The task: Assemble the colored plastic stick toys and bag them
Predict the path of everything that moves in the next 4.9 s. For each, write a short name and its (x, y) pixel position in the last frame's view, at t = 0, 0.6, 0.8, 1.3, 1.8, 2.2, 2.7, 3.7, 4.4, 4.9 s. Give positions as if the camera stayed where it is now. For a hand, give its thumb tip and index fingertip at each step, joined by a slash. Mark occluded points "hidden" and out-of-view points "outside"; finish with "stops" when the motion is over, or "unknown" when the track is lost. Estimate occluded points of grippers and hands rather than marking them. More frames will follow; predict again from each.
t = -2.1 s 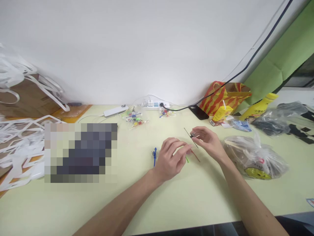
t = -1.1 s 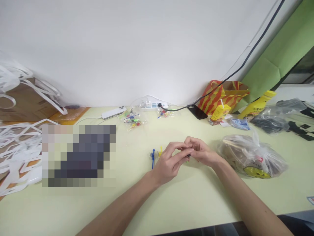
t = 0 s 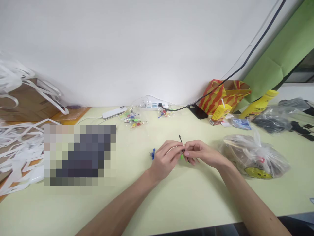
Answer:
black plastic arrow stick: (183, 146) (186, 150) (187, 153) (185, 152) (195, 144) (193, 142) (195, 144) (199, 149) stops
black suction cup: (183, 151) (185, 152) (183, 153) (183, 152) (157, 135) (189, 147) (199, 148) (196, 150) stops
blue plastic arrow stick: (154, 154) (154, 154) (154, 154) (154, 154) (154, 154) (154, 154) (154, 154) (154, 154) (141, 167) (125, 158)
blue suction cup: (152, 155) (152, 155) (152, 155) (152, 155) (152, 155) (152, 155) (152, 155) (149, 155) (139, 145) (136, 143)
left hand: (180, 152)/(186, 149) (184, 153)/(187, 150) (182, 154)/(186, 152) (183, 154)/(186, 152) (157, 137)/(159, 133) (191, 152)/(191, 147) (201, 152)/(199, 147) (152, 159)/(154, 156) (143, 147)/(143, 143) (140, 146)/(141, 140)
right hand: (184, 154)/(187, 157) (187, 157)/(192, 161) (189, 161)/(195, 163) (189, 159)/(195, 161) (195, 147)/(202, 154) (196, 148)/(197, 152) (203, 151)/(202, 155) (163, 151)/(161, 153) (158, 158)/(154, 163) (152, 151)/(147, 156)

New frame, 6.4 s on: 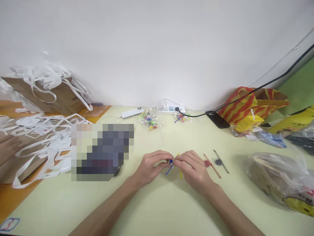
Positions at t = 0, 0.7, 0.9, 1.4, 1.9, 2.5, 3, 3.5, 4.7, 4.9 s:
blue plastic arrow stick: (171, 167) (175, 170) (174, 168) (165, 157) (163, 158) hidden hidden (165, 158) stops
blue suction cup: (170, 162) (173, 167) (172, 166) (164, 156) (162, 157) hidden hidden hidden (163, 157) (163, 157)
yellow plastic arrow stick: (181, 174) (181, 174) (181, 174) (181, 174) (181, 174) (181, 174) (181, 174) (179, 165) (177, 157) (177, 159)
yellow suction cup: (178, 162) (178, 162) (178, 162) (178, 162) (178, 162) (175, 160) (172, 159) (170, 157) (173, 158) (173, 158)
left hand: (170, 164)/(174, 160) (173, 169)/(179, 167) (172, 167)/(178, 165) (164, 158)/(168, 156) (162, 160)/(167, 157) (178, 168)/(183, 165) (171, 161)/(176, 159) (170, 160)/(174, 157) (170, 163)/(174, 157) (171, 163)/(174, 158)
right hand: (179, 162)/(173, 165) (181, 160)/(180, 166) (181, 160)/(180, 165) (183, 155)/(182, 159) (185, 155)/(183, 160) (185, 154)/(182, 159) (180, 162)/(180, 164) (187, 162)/(182, 165) (176, 159)/(176, 161) (176, 160)/(177, 162)

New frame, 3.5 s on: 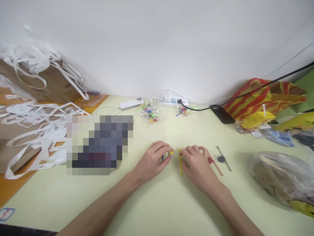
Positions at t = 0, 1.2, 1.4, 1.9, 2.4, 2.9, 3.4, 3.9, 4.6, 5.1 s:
yellow plastic arrow stick: (181, 162) (180, 155) (181, 158) (181, 159) (182, 161) (181, 158) (174, 157) (176, 158) stops
yellow suction cup: (171, 153) (174, 154) (174, 155) (174, 156) (175, 158) (176, 151) (170, 153) (172, 155) stops
white suction cup: (190, 164) (190, 164) (190, 164) (190, 164) (190, 164) (190, 164) (190, 164) (197, 163) (183, 171) (181, 163)
left hand: (170, 156)/(175, 153) (171, 160)/(175, 154) (171, 160)/(175, 154) (172, 159)/(174, 154) (172, 162)/(172, 162) (174, 155)/(177, 150) (168, 156)/(176, 150) (172, 160)/(179, 152) (176, 163)/(179, 161) (175, 161)/(177, 156)
right hand: (188, 158)/(183, 161) (177, 156)/(177, 158) (177, 156)/(178, 159) (177, 156)/(177, 158) (177, 159)/(179, 160) (190, 146)/(190, 150) (187, 163)/(187, 158) (185, 162)/(188, 163) (194, 156)/(194, 158) (193, 161)/(192, 166)

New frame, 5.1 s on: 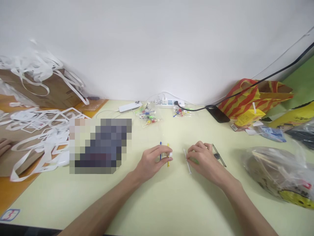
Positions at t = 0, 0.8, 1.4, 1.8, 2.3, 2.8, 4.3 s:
white plastic arrow stick: (187, 161) (178, 161) (179, 160) (178, 162) (182, 167) (176, 153) hidden
white suction cup: (170, 155) (174, 159) (175, 160) (176, 164) (179, 171) (174, 153) hidden
green suction cup: (196, 161) (196, 161) (196, 161) (196, 161) (196, 161) (196, 161) (180, 164)
left hand: (171, 159)/(173, 153) (174, 164)/(173, 158) (175, 166)/(176, 160) (176, 170)/(177, 163) (179, 176)/(182, 171) (177, 158)/(177, 153) (180, 167)/(182, 166)
right hand: (189, 158)/(189, 163) (177, 163)/(178, 163) (176, 164)/(177, 161) (177, 169)/(179, 167) (178, 176)/(181, 173) (197, 142)/(199, 147) (201, 153)/(202, 152)

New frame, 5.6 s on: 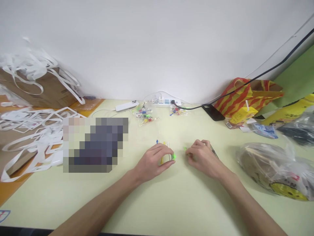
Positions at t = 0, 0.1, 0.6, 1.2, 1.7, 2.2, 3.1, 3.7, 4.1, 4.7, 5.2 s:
green plastic arrow stick: (187, 150) (185, 152) (182, 159) (180, 160) (179, 162) (179, 164) (179, 167) (179, 163) (177, 161) (179, 159) (182, 155)
green suction cup: (174, 157) (174, 157) (174, 157) (175, 159) (176, 161) (176, 162) (176, 166) (176, 160) (175, 158) (178, 154) (179, 153)
left hand: (173, 162)/(175, 157) (173, 162)/(174, 157) (173, 163)/(175, 158) (174, 164)/(177, 159) (174, 165)/(176, 159) (174, 167)/(177, 161) (174, 169)/(178, 168) (174, 163)/(177, 160) (174, 162)/(175, 160) (175, 162)/(178, 153) (168, 153)/(173, 147)
right hand: (192, 158)/(189, 161) (190, 158)/(187, 162) (181, 157)/(178, 158) (180, 157)/(176, 161) (182, 160)/(177, 163) (183, 160)/(179, 165) (185, 162)/(179, 169) (181, 163)/(174, 158) (180, 165)/(177, 166) (179, 156)/(176, 154) (184, 149)/(180, 148)

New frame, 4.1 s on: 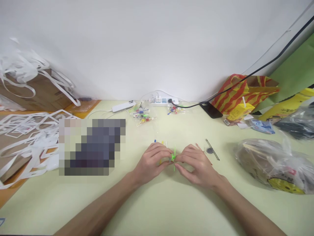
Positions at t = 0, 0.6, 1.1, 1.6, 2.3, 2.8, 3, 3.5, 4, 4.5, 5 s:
green plastic arrow stick: (174, 161) (177, 158) (179, 155) (182, 153) (176, 152) (175, 151) (175, 152) (171, 153) stops
green suction cup: (173, 157) (175, 154) (177, 152) (180, 151) (174, 151) (173, 148) (173, 149) (171, 151) (171, 151) hidden hidden
red plastic arrow stick: hidden hidden hidden hidden (206, 155) (206, 155) hidden hidden hidden (205, 155) (193, 162)
red suction cup: hidden hidden hidden hidden (202, 155) (200, 155) (198, 155) (189, 156) (177, 165) (170, 156) (172, 156)
left hand: (172, 162)/(173, 159) (173, 162)/(176, 152) (166, 153)/(171, 146) (164, 151)/(170, 146) (166, 152)/(172, 148) (173, 163)/(177, 155) (173, 164)/(176, 156) (177, 168)/(180, 156) (178, 167)/(182, 163) (170, 159)/(174, 156) (170, 160)/(176, 155)
right hand: (178, 165)/(175, 166) (177, 155)/(174, 153) (182, 148)/(178, 147) (186, 153)/(186, 150) (200, 142)/(198, 144) (199, 154)/(201, 159) (196, 153)/(199, 158) (189, 155)/(192, 157) (182, 159)/(187, 160) (200, 149)/(200, 147) (190, 152)/(185, 153)

